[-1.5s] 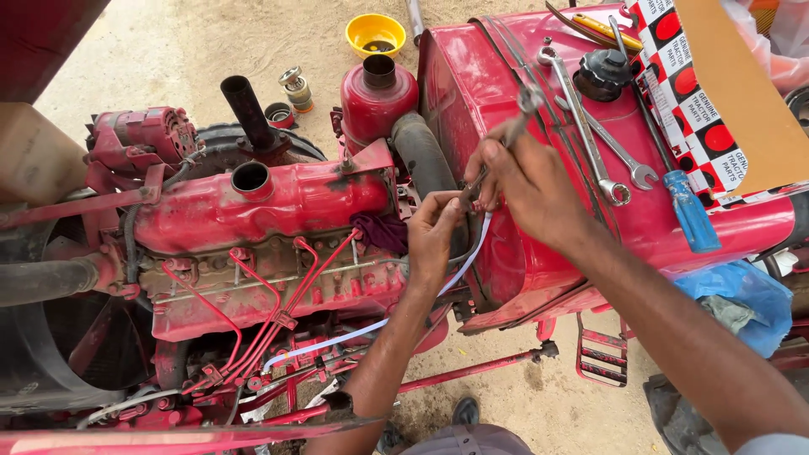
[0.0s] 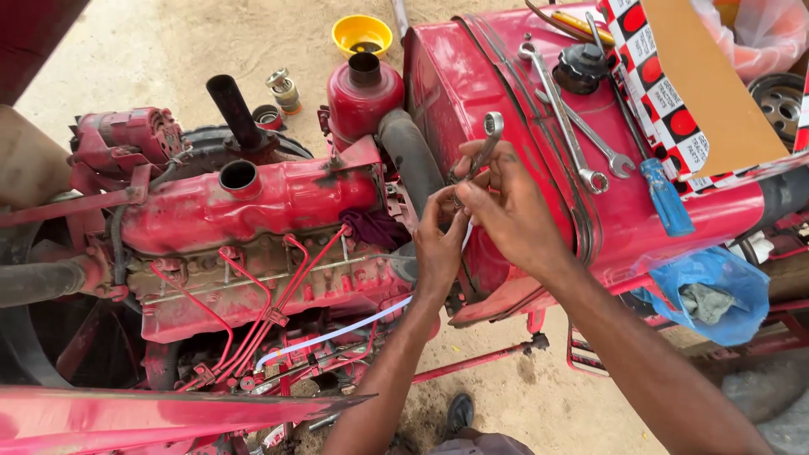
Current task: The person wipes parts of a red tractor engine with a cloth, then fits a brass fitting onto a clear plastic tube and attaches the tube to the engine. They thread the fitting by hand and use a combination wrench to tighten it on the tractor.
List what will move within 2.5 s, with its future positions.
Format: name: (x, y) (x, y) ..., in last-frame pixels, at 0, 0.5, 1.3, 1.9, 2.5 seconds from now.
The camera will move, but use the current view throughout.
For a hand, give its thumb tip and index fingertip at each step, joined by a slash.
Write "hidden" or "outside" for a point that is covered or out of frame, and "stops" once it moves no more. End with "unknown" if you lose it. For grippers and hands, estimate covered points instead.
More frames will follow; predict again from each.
steel combination wrench: (478, 159) (455, 125) (448, 126) (454, 133) (463, 148)
clear plastic tube: (377, 317) (374, 322) (365, 324) stops
left hand: (462, 206)/(457, 193) (446, 204)/(455, 201) (465, 215)/(458, 220) (464, 209)/(453, 221) (467, 210)/(454, 213)
right hand: (472, 189)/(469, 148) (447, 110)/(441, 108) (454, 141)/(450, 99) (465, 152)/(456, 98) (471, 175)/(464, 111)

